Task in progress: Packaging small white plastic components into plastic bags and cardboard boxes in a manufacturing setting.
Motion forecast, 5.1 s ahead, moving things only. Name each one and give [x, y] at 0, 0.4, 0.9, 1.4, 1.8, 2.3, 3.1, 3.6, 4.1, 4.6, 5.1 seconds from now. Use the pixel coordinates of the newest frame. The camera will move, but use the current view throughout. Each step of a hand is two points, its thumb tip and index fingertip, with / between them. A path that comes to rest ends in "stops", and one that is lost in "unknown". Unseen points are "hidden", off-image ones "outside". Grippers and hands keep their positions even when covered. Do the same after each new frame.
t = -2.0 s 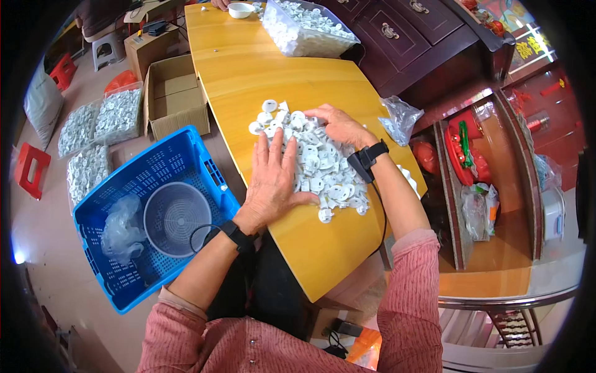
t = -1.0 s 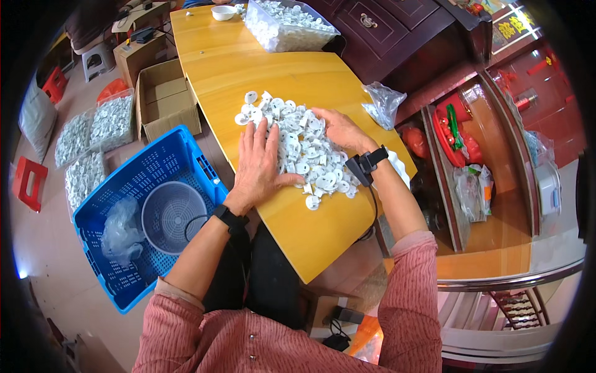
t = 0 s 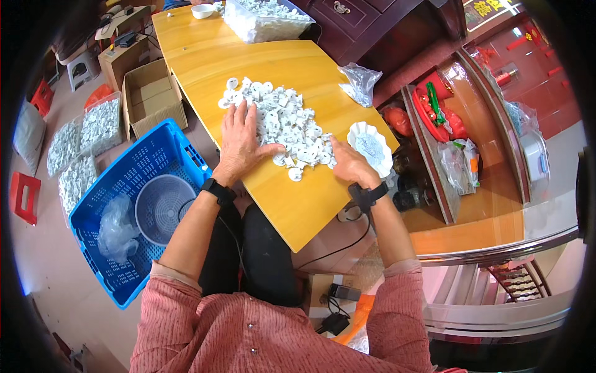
white scalloped dish: [370, 148] [370, 148] [370, 150] [353, 154] [345, 158] stops
blue plastic crate: [142, 211] [142, 211] [142, 211] [142, 211] [142, 211] [142, 211] [142, 211] [142, 211] [146, 211] [154, 214] [155, 212]
white plastic disc: [295, 173] [295, 173] [295, 173] [295, 173] [295, 173] [293, 193] [274, 226] [274, 229] [276, 227] [276, 227] [280, 224]
left hand: [281, 149]/[252, 105] [278, 148]/[250, 104] [255, 130]/[230, 110] [275, 216]/[264, 188] [274, 229]/[271, 214] [275, 238]/[273, 226] [273, 231]/[275, 222] [253, 217]/[264, 214] [202, 200]/[199, 206] [213, 205]/[225, 218] [219, 213]/[216, 206]
right hand: [341, 161]/[334, 140] [321, 156]/[321, 132] [361, 177]/[364, 169] [340, 176]/[340, 172] [316, 191]/[318, 178] [299, 199]/[301, 191] [289, 227]/[283, 224] [277, 232]/[272, 223] [278, 231]/[273, 223] [278, 229]/[274, 223] [285, 226]/[275, 218]

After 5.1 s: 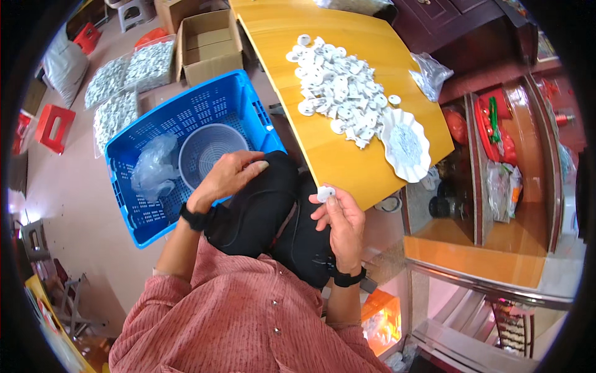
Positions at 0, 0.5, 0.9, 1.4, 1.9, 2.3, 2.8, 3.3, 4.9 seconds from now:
white plastic disc: [326, 194] [326, 201] [330, 205] stops
handful of small white plastic pins: hidden hidden hidden hidden hidden hidden hidden [402, 153] [376, 168]
left hand: [265, 167]/[262, 159] [321, 210]/[332, 193] [325, 211]/[333, 195] [324, 215]/[333, 199] [325, 218]/[333, 201] stops
right hand: [332, 197]/[323, 186] [329, 206]/[325, 199] [374, 190]/[378, 187] [397, 180]/[403, 171] [400, 184]/[402, 163] [402, 178]/[401, 156] [396, 177]/[398, 151] [396, 175]/[395, 153] [400, 161]/[394, 145]

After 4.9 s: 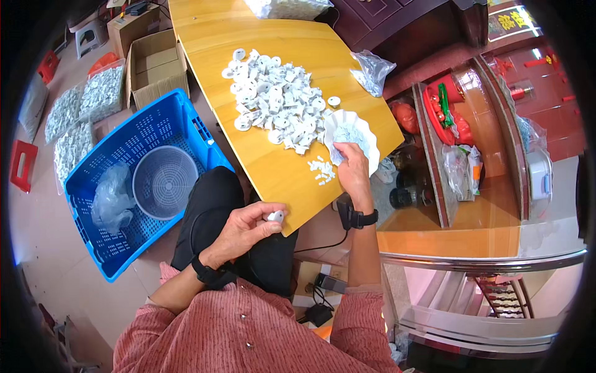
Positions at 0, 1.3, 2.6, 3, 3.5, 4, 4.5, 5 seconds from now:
left hand: [277, 228]/[283, 209] [277, 228]/[283, 208] [274, 225]/[280, 208] [275, 227]/[283, 211] [273, 227]/[280, 210] [274, 228]/[281, 211] [272, 228]/[280, 210] [265, 222]/[276, 210]
right hand: [345, 159]/[337, 144] [325, 195]/[321, 183] [323, 198]/[320, 185] [326, 197]/[323, 180] [319, 211]/[316, 200] [334, 204]/[334, 187] [327, 206]/[324, 191] [329, 212]/[330, 202]

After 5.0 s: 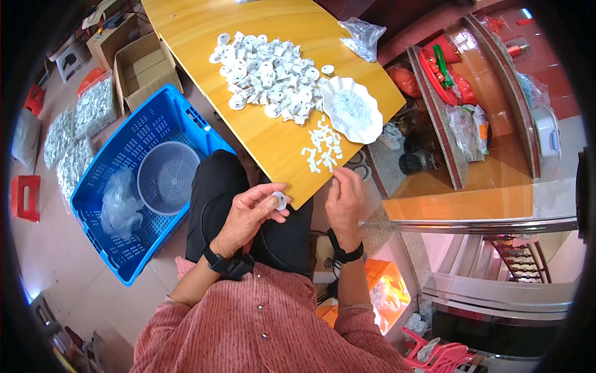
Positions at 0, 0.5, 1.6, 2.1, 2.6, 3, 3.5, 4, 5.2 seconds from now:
small white plastic pin: [332, 169] [329, 173] [315, 180] [309, 182] [313, 192] [304, 197] [292, 197] [294, 196] [297, 195]
left hand: [273, 199]/[283, 185] [274, 198]/[284, 187] [274, 200]/[283, 187] [273, 199]/[281, 185] [272, 199]/[282, 186] [280, 207]/[289, 193] [282, 210]/[290, 195] [276, 202]/[286, 188] [264, 197]/[271, 174]
right hand: [338, 182]/[338, 171] [335, 182]/[335, 177] [323, 179]/[331, 174] [321, 194]/[318, 182] [317, 200]/[317, 196] [306, 203]/[309, 199] [297, 200]/[299, 194] [298, 201]/[295, 184] [299, 195]/[300, 190]

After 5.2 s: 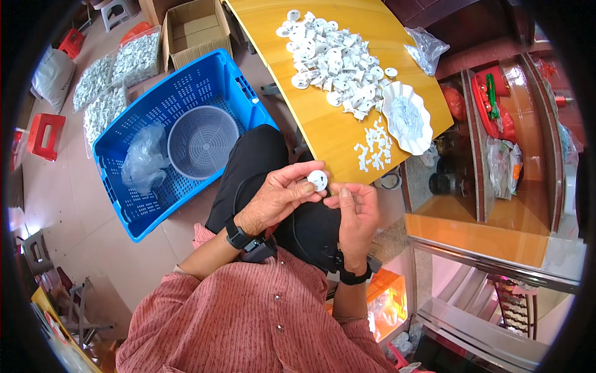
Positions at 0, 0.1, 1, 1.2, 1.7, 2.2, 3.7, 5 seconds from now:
white plastic disc: [318, 180] [317, 180] [321, 185] [320, 186] [320, 186] [320, 187] [300, 168] [204, 141]
small white plastic pin: [342, 189] [340, 189] [329, 189] [329, 190] [327, 189] hidden hidden hidden
left hand: [309, 184]/[320, 163] [308, 182]/[320, 163] [312, 189]/[323, 173] [312, 189]/[324, 175] [315, 193]/[324, 176] [317, 199]/[324, 180] [299, 175]/[306, 159] [306, 89]/[298, 72]
right hand: [344, 190]/[345, 186] [347, 190]/[349, 185] [331, 194]/[334, 189] [331, 194]/[335, 190] [330, 193]/[333, 189] [328, 193]/[332, 190] [320, 186]/[322, 184] [343, 168]/[359, 157]

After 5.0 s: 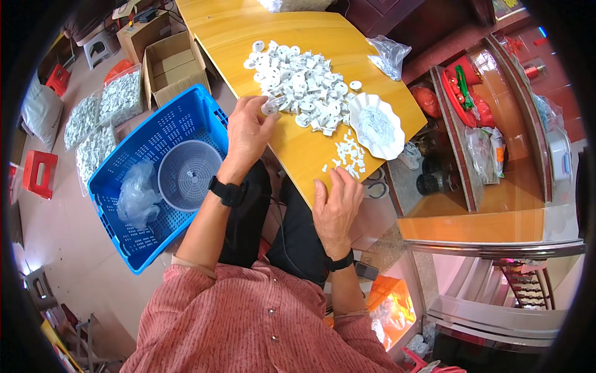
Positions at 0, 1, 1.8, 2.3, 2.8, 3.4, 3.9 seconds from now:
white plastic disc: [269, 107] [290, 142] [300, 187] [300, 192] [296, 193] stops
small white plastic pin: [325, 168] [307, 192] [309, 194] [305, 194] [299, 197] hidden hidden
left hand: [275, 114]/[267, 100] [292, 146]/[287, 138] [287, 185]/[300, 178] [288, 187]/[302, 185] [288, 191]/[299, 185] [289, 193]/[299, 187] [291, 195]/[299, 189]
right hand: [320, 183]/[332, 171] [308, 203]/[311, 194] [316, 198]/[317, 197] [312, 199]/[314, 198] [304, 202]/[308, 198] stops

